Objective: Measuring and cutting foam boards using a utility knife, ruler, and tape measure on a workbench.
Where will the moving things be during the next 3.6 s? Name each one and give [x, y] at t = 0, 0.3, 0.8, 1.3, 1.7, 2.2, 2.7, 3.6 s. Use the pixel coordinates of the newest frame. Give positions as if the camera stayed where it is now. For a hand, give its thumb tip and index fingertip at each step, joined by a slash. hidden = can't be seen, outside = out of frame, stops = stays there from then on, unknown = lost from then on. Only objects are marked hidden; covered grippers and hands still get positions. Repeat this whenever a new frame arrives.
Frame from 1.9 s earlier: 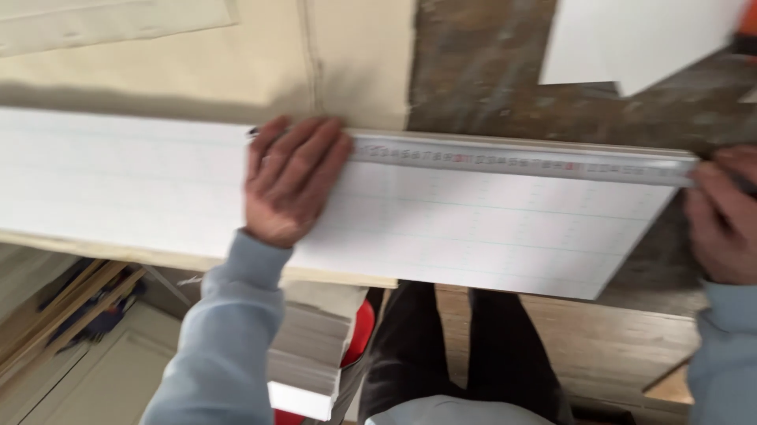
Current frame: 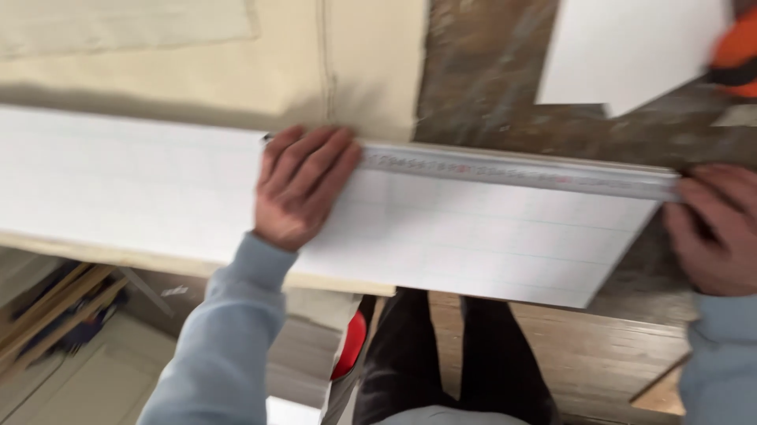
black pencil: hidden hidden hidden hidden [428, 164] [410, 161] [401, 163] [400, 162]
left hand: [339, 166]/[356, 143] [350, 157]/[371, 137] [333, 157]/[350, 142] [344, 165]/[352, 140] [332, 171]/[339, 140] [328, 170]/[331, 142] [325, 172]/[328, 143] [323, 172]/[324, 141]
right hand: [688, 208]/[699, 196] [704, 211]/[727, 197] unknown

